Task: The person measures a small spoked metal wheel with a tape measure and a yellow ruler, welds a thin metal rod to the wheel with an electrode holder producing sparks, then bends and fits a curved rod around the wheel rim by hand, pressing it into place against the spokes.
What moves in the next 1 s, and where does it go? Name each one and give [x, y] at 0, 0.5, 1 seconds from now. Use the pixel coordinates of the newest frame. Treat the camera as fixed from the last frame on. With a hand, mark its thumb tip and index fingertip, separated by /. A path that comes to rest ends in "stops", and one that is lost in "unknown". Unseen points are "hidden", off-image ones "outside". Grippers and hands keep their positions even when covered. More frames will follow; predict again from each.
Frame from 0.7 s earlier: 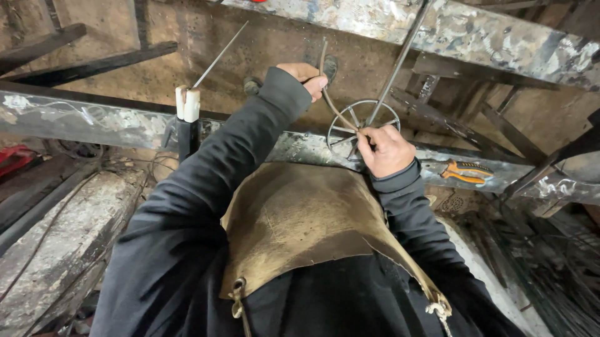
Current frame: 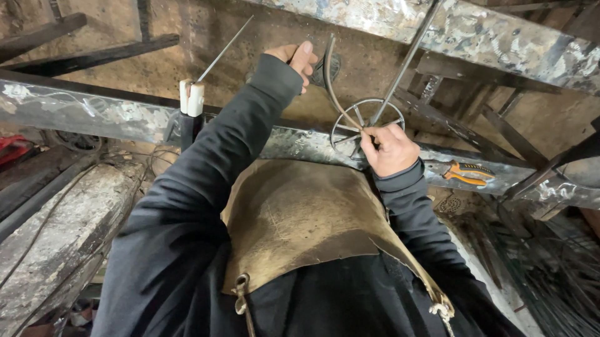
left hand: [309, 46]/[314, 61] [320, 65]/[318, 70] [329, 77]/[324, 72]

